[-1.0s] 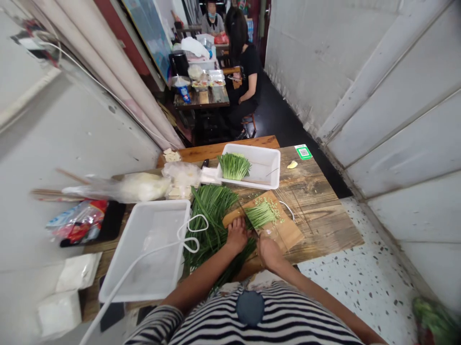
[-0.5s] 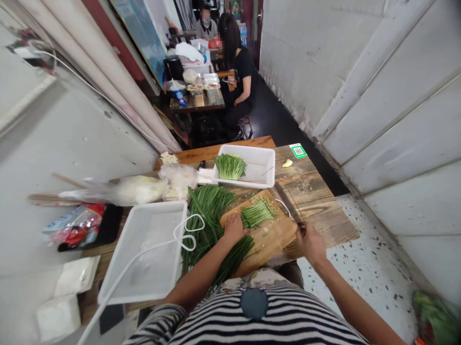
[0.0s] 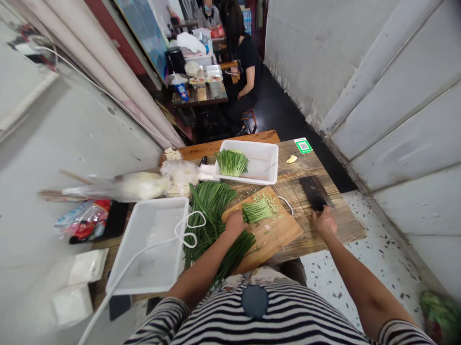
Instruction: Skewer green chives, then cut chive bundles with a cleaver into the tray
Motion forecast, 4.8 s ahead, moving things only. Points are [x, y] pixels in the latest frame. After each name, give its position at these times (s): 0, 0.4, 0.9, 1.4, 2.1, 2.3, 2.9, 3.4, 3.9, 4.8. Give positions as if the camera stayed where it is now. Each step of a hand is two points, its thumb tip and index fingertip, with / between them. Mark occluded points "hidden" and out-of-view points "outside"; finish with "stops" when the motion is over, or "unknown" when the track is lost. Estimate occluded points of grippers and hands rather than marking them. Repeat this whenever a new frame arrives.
skewered chive bundle: [256, 211] [256, 210] [256, 211] [254, 209] [244, 210] [242, 210] [252, 213] [252, 210] [256, 201] [248, 199]
left hand: [244, 223]/[241, 216] [244, 221]/[242, 216] [243, 218]/[242, 213] [244, 214]/[244, 213] [237, 214]/[239, 212] [233, 208]/[234, 206] [249, 231]/[243, 219] [253, 222]/[236, 203] [245, 199]/[239, 185] [244, 194]/[241, 189]
right hand: [315, 211]/[325, 207] [272, 221]/[274, 222] [273, 218]/[274, 221] [228, 234]/[222, 237] [242, 222]/[241, 210] [242, 222]/[241, 209] [271, 221]/[271, 221] [273, 216]/[271, 218] [278, 201]/[272, 202] unknown

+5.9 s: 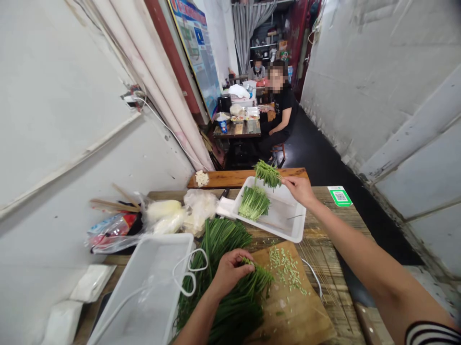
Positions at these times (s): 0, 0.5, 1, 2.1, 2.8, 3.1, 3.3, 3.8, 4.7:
skewered chive bundle: [258, 278] [258, 278] [257, 280] [258, 233] [252, 197] [252, 201] stops
skewered chive bundle: [267, 174] [261, 184] hidden [256, 196] hidden hidden hidden hidden hidden
left hand: [255, 267]/[251, 262] [256, 267]/[252, 262] [255, 269]/[250, 264] [259, 216]/[254, 211] [230, 191]/[239, 196] [238, 208]/[234, 208] [237, 205]/[234, 204] [238, 206]/[235, 203] [230, 342]/[235, 308]

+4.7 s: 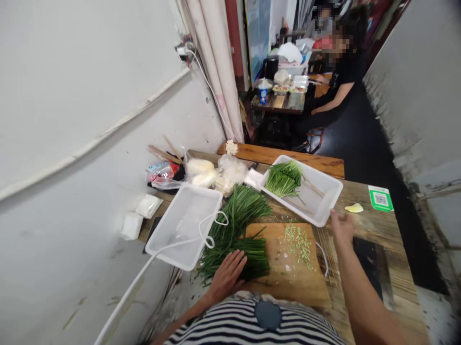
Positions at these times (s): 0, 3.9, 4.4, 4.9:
large bunch of loose chives: [235, 230] [242, 217] [253, 243] [213, 273]
left hand: [240, 278]/[247, 258] [250, 198]/[246, 203] [264, 233]/[261, 220] [200, 307]/[208, 262]

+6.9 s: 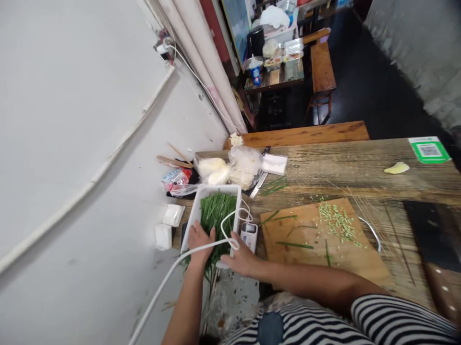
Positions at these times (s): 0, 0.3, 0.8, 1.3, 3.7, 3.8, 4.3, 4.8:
wooden cutting board: [323, 245] [323, 245] [323, 245] [323, 245] [323, 245] [323, 245] [323, 245] [313, 247]
few stray chive stalks: [274, 187] [274, 187] [274, 187] [274, 187] [262, 184] [238, 181] hidden hidden
left hand: [212, 227]/[197, 220] [229, 235]/[230, 229] [246, 270]/[252, 267] [288, 270]/[289, 269] [221, 248]/[210, 238] [233, 260]/[229, 247] [225, 251]/[226, 247] [271, 268]/[272, 259]

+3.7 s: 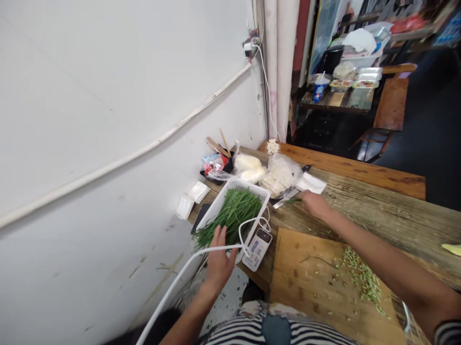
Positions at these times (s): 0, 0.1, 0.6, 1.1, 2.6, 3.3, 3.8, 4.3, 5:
wooden cutting board: [331, 286] [331, 286] [331, 286] [326, 287] outside outside [332, 318] [304, 314] [317, 294]
few stray chive stalks: [294, 200] [274, 189] hidden hidden hidden hidden hidden hidden hidden
left hand: [236, 243]/[229, 229] [242, 259]/[242, 245] [234, 247]/[235, 242] [273, 284]/[274, 276] [365, 292]/[377, 292] [377, 314]/[394, 319] [282, 283]/[291, 279] [265, 289]/[269, 285] unknown
right hand: [303, 198]/[301, 200] [285, 192]/[282, 192] [290, 201]/[287, 196] outside outside unknown

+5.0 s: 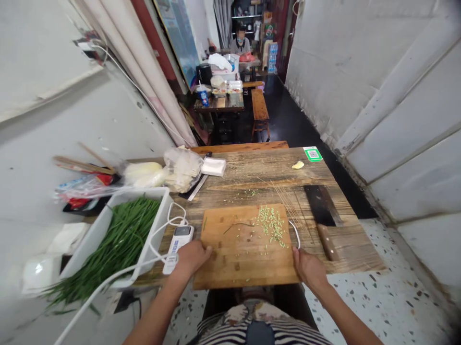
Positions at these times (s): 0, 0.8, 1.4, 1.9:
right hand: [296, 249]/[299, 259] [254, 220]/[266, 200] [251, 222]/[245, 218] [248, 222]/[246, 219]

